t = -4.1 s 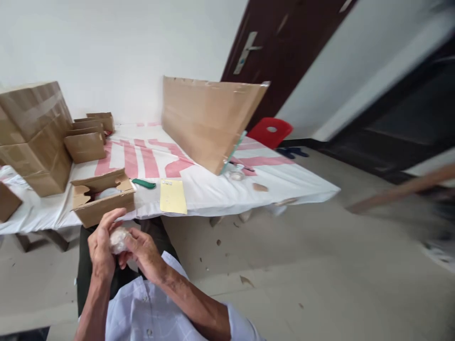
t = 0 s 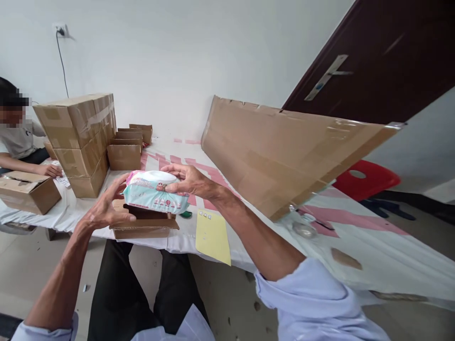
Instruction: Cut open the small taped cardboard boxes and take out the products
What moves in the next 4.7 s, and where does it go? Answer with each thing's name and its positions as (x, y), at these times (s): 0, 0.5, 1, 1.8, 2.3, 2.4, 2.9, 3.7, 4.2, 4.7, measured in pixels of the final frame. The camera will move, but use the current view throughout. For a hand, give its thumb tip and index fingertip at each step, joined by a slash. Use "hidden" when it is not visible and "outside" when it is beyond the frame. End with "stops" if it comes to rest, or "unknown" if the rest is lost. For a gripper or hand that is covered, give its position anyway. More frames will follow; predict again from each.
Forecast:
small cardboard box with notched flaps: (144, 221) (141, 214) (141, 214) (141, 214) (141, 214) (141, 214) (141, 214) (151, 210) (140, 207) (141, 201)
pack of wet wipes: (155, 192) (139, 177) (140, 167) (142, 163) (140, 145) (137, 147) (130, 174) (128, 166) stops
left hand: (136, 217)/(130, 175) (129, 178)/(121, 170) (128, 174)/(129, 166) (131, 167)/(131, 161) (126, 147)/(130, 143) (128, 151)/(128, 142) (126, 176)/(121, 166) (124, 182)/(122, 171) (125, 218)/(121, 208) (132, 226)/(127, 229)
right hand: (164, 191)/(158, 175) (162, 190)/(156, 166) (158, 157)/(155, 163) (162, 151)/(160, 161) (157, 149)/(156, 129) (153, 153)/(151, 131) (158, 193)/(157, 180) (166, 193)/(161, 196) (157, 189)/(155, 192) (167, 193)/(160, 192)

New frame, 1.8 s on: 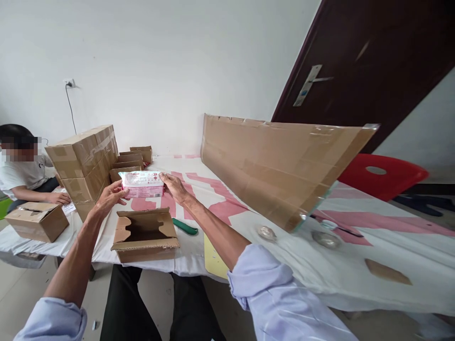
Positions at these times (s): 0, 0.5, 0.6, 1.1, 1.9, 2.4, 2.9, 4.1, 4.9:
small cardboard box with notched flaps: (145, 236) (145, 236) (145, 236) (145, 236) (154, 231) (143, 228) (145, 222) (128, 191) (130, 180)
pack of wet wipes: (141, 185) (137, 171) (135, 172) (134, 195) (132, 188) (132, 188) (132, 188) hidden hidden
left hand: (131, 190)/(132, 184) (124, 174)/(129, 169) (126, 177)/(128, 168) (130, 197)/(125, 188) (128, 204)/(126, 193) (130, 241)/(126, 230) (138, 249)/(133, 252) (135, 203)/(131, 208) (138, 195)/(135, 192)
right hand: (159, 173)/(159, 182) (151, 174)/(149, 156) (147, 178)/(145, 158) (160, 212)/(159, 200) (169, 212)/(165, 216) (159, 209)/(158, 211) (169, 212)/(163, 211) (187, 233)/(186, 225) (187, 234)/(186, 225)

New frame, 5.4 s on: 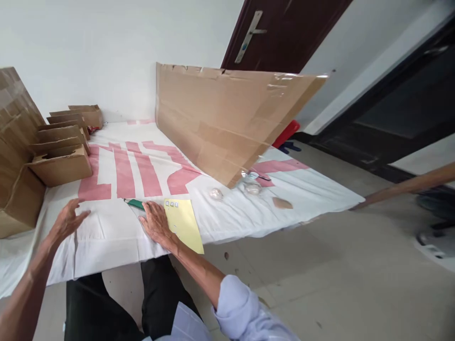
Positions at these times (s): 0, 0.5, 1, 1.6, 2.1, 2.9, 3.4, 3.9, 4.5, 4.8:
small taped cardboard box with torn seam: outside outside outside outside outside outside (11, 263) (75, 241) (88, 240) (98, 235)
left hand: (88, 209)/(85, 201) (163, 261)/(171, 242) (175, 263)/(180, 242) outside outside outside outside (42, 273)/(24, 244) (65, 281)/(45, 236) (78, 283)/(40, 235)
right hand: (141, 216)/(140, 205) (142, 210)/(138, 204) (142, 217)/(139, 207) (143, 224)/(142, 211) (143, 224)/(143, 211) (143, 223)/(142, 211) (143, 222)/(142, 211) (144, 222)/(143, 212) (139, 222)/(138, 209) (134, 219)/(128, 210)

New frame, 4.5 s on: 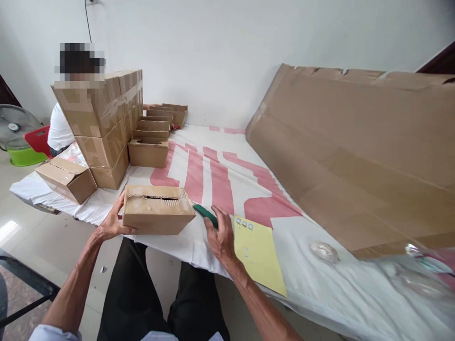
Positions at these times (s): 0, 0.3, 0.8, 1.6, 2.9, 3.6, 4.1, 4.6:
small taped cardboard box with torn seam: (157, 209) (167, 209) (171, 213) (158, 222) (157, 223) (167, 222) (173, 221) (170, 214)
green utility knife: (205, 214) (205, 214) (205, 214) (205, 214) (170, 204) (201, 202) (230, 203) (217, 211)
left hand: (137, 228)/(130, 190) (148, 236)/(131, 188) (156, 240)/(141, 191) (133, 234)/(127, 214) (138, 228)/(138, 208) (145, 226)/(145, 206) (149, 226)/(148, 202) (146, 228)/(142, 192)
right hand: (205, 218)/(207, 206) (206, 213)/(199, 203) (211, 215)/(204, 207) (195, 230)/(192, 220) (168, 204)/(166, 208) (197, 204)/(206, 203) (225, 204)/(237, 204) (219, 214)/(216, 213)

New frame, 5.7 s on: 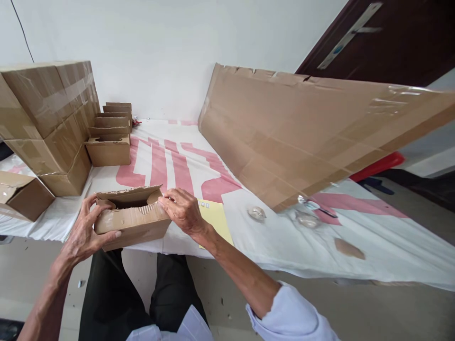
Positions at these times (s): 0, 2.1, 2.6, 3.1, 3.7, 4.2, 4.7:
crumpled ball of clear tape: (257, 214) (261, 202) (265, 202) (249, 199) (194, 235) (186, 246) (186, 249)
right hand: (164, 198)/(160, 207) (261, 191)/(261, 196) (263, 187)/(264, 199) (259, 193)/(250, 196) (208, 225)/(200, 231) (206, 231)/(202, 242) (196, 237)/(199, 246)

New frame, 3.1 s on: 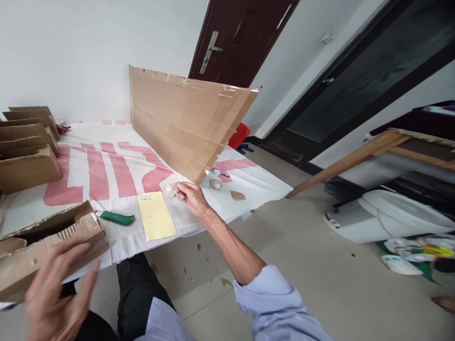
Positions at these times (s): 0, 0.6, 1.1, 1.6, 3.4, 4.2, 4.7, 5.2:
crumpled ball of clear tape: (171, 190) (124, 246) (114, 265) (113, 269) (190, 192) (187, 190) (151, 230) (134, 257)
right hand: (175, 183)/(173, 187) (135, 231)/(134, 238) (130, 240)/(132, 251) (125, 249)/(133, 256) (181, 189)/(185, 190) (188, 178)/(189, 180) (160, 216)/(159, 216) (145, 238)/(148, 236)

